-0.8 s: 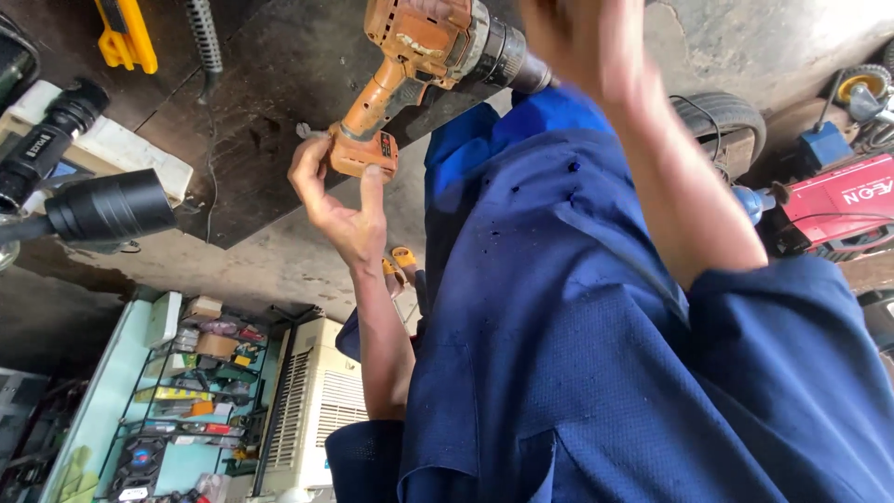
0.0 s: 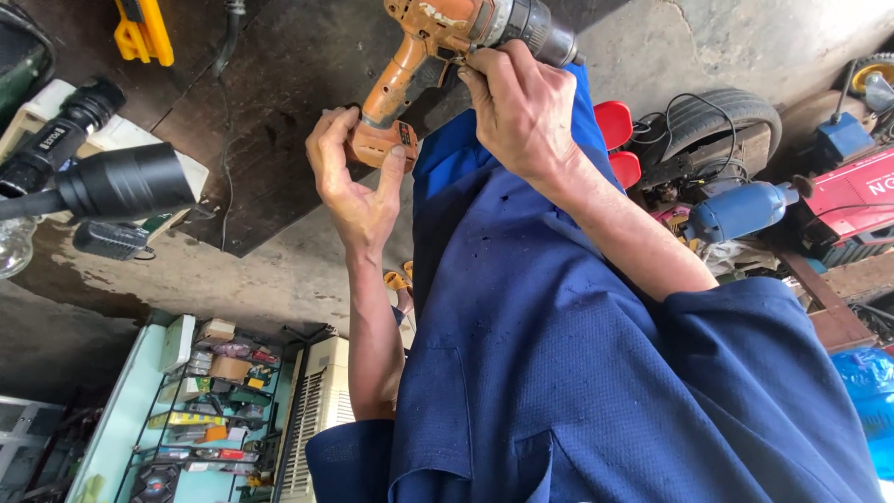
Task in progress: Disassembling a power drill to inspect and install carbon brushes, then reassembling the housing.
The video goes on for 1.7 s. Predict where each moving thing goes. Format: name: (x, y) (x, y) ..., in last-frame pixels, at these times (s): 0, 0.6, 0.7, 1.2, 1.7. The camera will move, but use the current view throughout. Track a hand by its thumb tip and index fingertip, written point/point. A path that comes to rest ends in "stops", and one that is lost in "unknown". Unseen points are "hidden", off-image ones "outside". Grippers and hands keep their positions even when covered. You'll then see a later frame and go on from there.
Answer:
left hand: (399, 146)/(357, 113) (423, 51)/(414, 57) (421, 38)/(418, 47) (419, 35)/(419, 37) (424, 36)/(410, 41)

